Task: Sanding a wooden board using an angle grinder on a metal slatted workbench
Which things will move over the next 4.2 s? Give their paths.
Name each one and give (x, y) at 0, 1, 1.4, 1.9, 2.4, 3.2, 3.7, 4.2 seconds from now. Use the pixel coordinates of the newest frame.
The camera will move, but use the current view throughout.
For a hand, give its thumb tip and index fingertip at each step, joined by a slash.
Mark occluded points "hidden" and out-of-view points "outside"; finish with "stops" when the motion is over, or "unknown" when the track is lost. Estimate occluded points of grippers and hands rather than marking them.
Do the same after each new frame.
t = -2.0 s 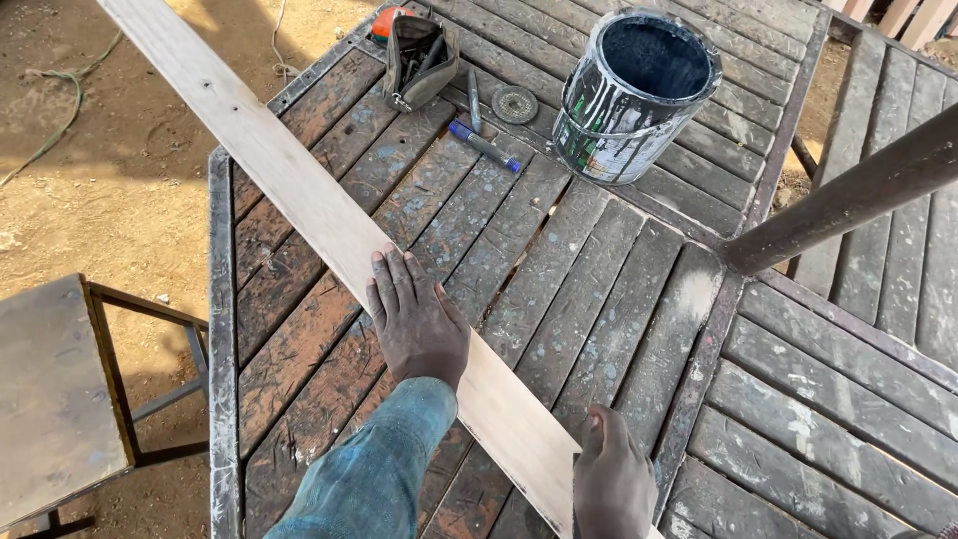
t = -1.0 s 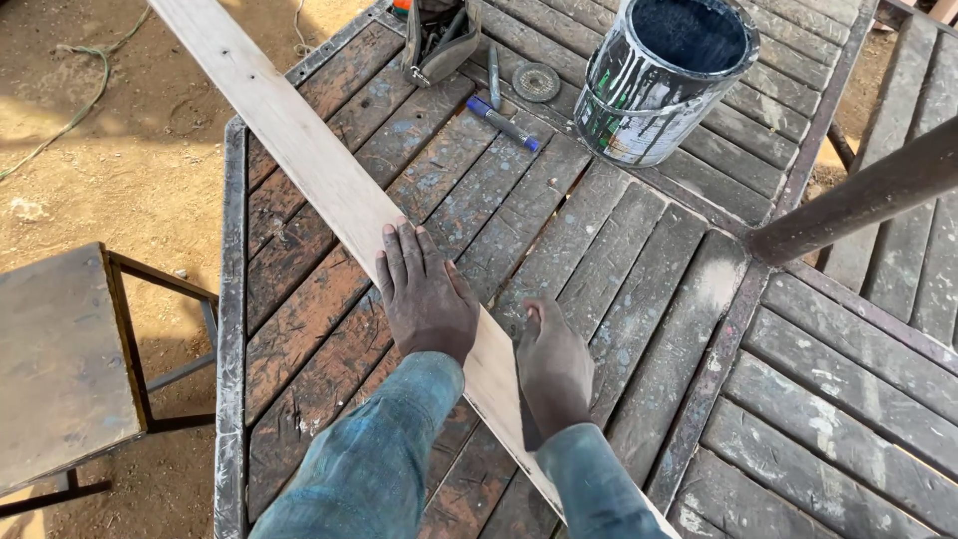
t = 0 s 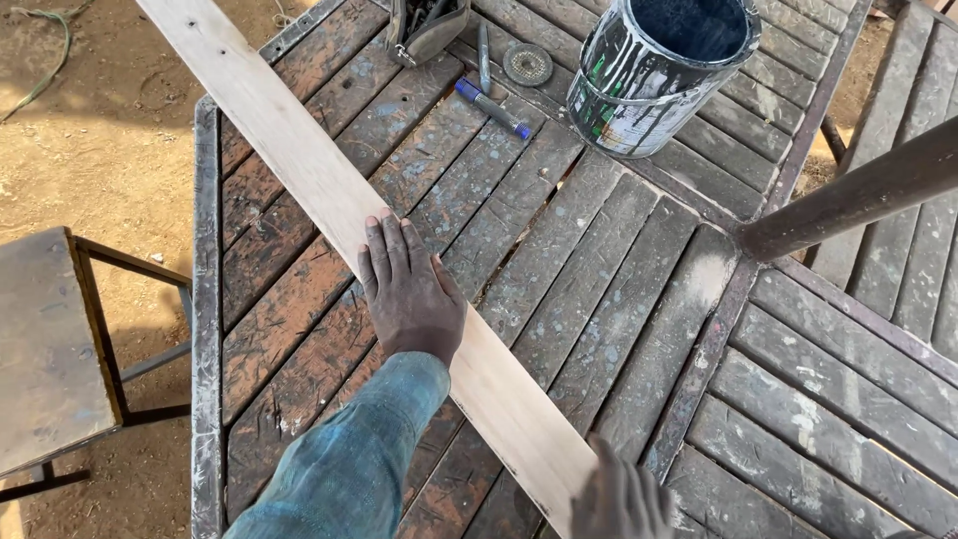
left hand: (435, 256)/(405, 219) (434, 255)/(402, 216) (432, 256)/(401, 214) (439, 253)/(409, 213) (387, 183)/(361, 142) (393, 191)/(382, 176) stops
right hand: (601, 464)/(594, 438) (613, 511)/(626, 471) (494, 395)/(492, 372) (480, 373)/(490, 347) (520, 395)/(521, 368) (429, 307)/(436, 278) (415, 292)/(424, 271) unknown

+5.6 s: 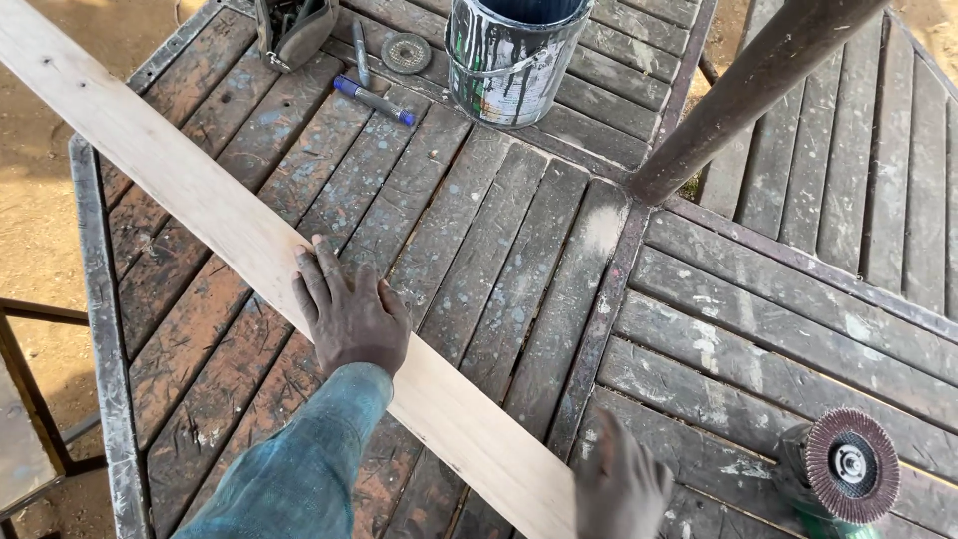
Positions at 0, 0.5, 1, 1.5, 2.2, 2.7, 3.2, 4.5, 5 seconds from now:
dark sandpaper sheet: hidden hidden hidden hidden hidden hidden (551, 536) outside outside
right hand: (592, 438)/(592, 404) (509, 365)/(499, 341) (622, 430)/(615, 417) (700, 514)/(693, 507) (708, 515)/(702, 505) (630, 479)/(625, 458) (486, 443)/(483, 421) (494, 461)/(496, 436) (567, 471)/(562, 442)

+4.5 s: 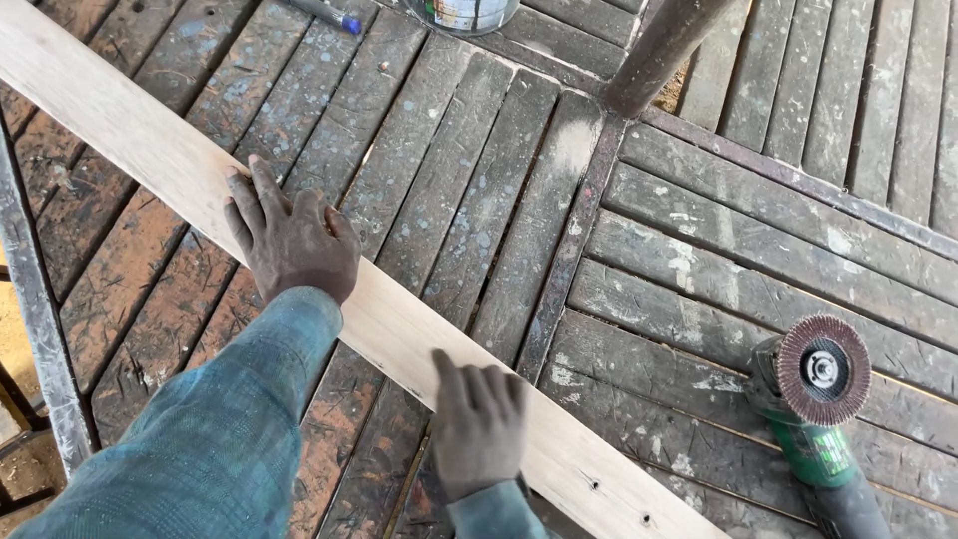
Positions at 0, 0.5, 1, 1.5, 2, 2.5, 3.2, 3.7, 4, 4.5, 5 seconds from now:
dark sandpaper sheet: (515, 476) (573, 484) hidden hidden hidden hidden hidden hidden hidden outside hidden
left hand: (334, 218)/(323, 201) (335, 218)/(325, 199) (335, 217)/(323, 200) (334, 218)/(322, 197) (332, 216)/(322, 200) (481, 295)/(432, 255) (524, 337)/(479, 319) (523, 339)/(485, 328) stops
right hand: (454, 386)/(455, 360) (532, 395)/(525, 366) (677, 450)/(678, 429) (734, 474)/(730, 457) (746, 484)/(747, 470) (767, 498)/(758, 481) outside (723, 534)/(717, 510) outside (625, 499)/(619, 479) outside/(684, 536)

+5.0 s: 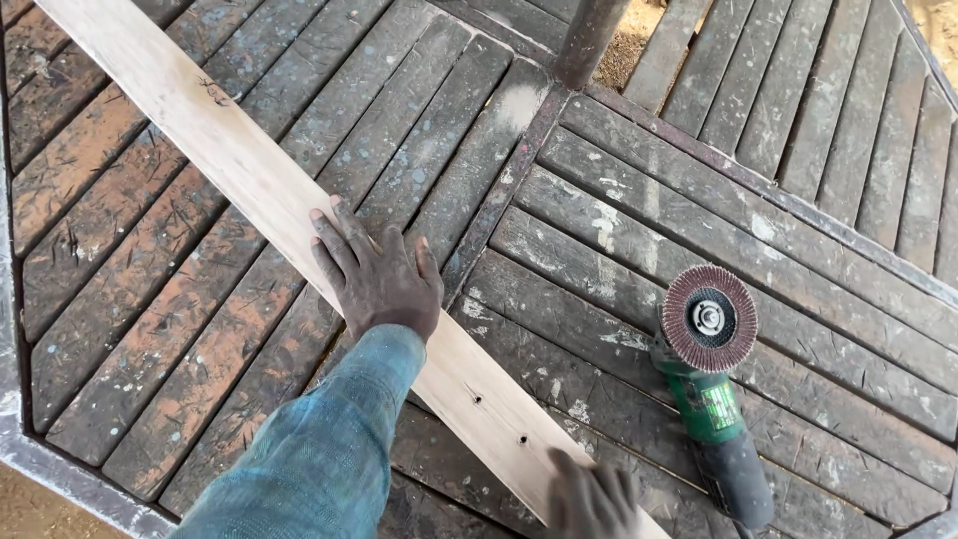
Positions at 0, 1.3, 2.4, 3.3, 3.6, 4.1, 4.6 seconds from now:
left hand: (422, 241)/(397, 235) (417, 241)/(396, 234) (415, 247)/(402, 241) (420, 245)/(404, 239) (421, 252)/(405, 242) (424, 247)/(398, 238) (459, 290)/(429, 273)

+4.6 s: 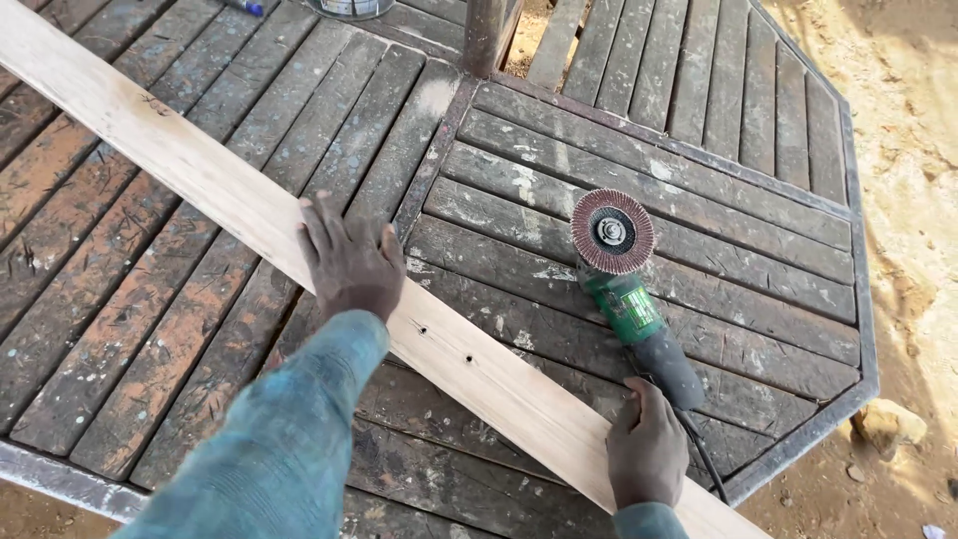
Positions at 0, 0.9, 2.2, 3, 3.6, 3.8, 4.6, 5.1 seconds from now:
left hand: (389, 228)/(364, 223) (464, 278)/(451, 290) stops
right hand: (635, 401)/(629, 382) (625, 390)/(619, 372) (681, 417)/(681, 402) (662, 389)/(662, 375) (667, 401)/(670, 383) (715, 429)/(718, 421) (741, 463)/(732, 447) (760, 499)/(763, 482)

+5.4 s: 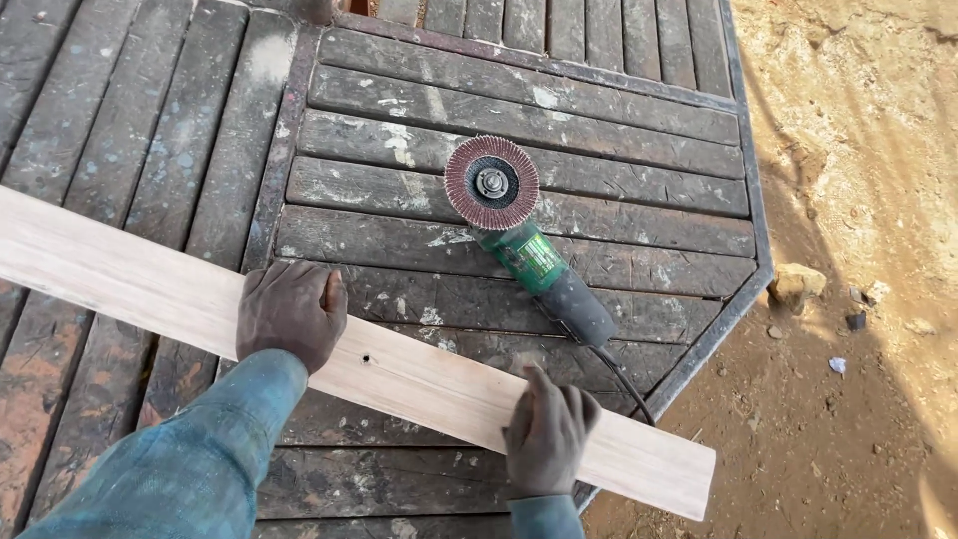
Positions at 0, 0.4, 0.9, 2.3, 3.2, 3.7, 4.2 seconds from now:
dark sandpaper sheet: hidden hidden hidden (493, 449) hidden hidden (589, 437)
left hand: (334, 279)/(328, 296) (334, 277)/(328, 295) (337, 277)/(327, 299) (331, 279)/(326, 297) (397, 332)/(324, 278) unknown
right hand: (538, 397)/(535, 373) (667, 428)/(663, 407) (719, 442)/(717, 425) (429, 361)/(427, 339) unknown

